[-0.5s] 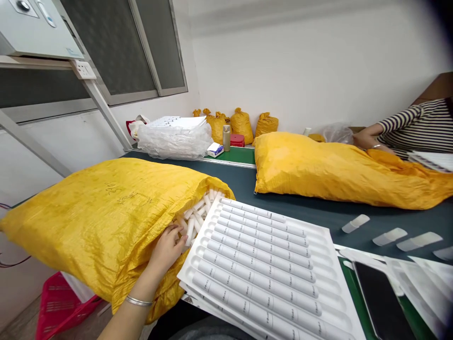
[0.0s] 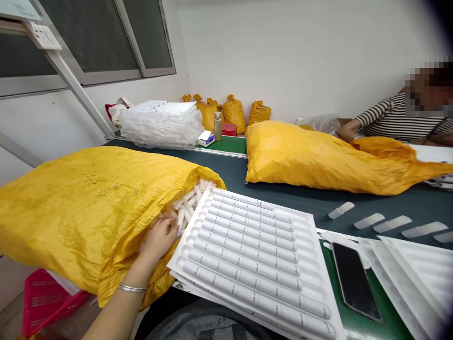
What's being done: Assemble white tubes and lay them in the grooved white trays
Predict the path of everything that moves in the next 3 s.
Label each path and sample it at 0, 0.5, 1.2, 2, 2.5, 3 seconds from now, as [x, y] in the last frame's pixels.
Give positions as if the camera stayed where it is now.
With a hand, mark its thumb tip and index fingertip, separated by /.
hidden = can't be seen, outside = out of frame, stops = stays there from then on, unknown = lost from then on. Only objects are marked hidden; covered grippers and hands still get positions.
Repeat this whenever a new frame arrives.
white tube: hidden [180, 218] [236, 230] [249, 237] [307, 209] [322, 204]
white printed tube sleeve: hidden hidden [254, 234] [260, 239] [308, 211] [322, 204]
left hand: [178, 225]/[176, 219] [186, 219]/[181, 216] [230, 235]/[240, 222] [235, 240]/[250, 232] unknown

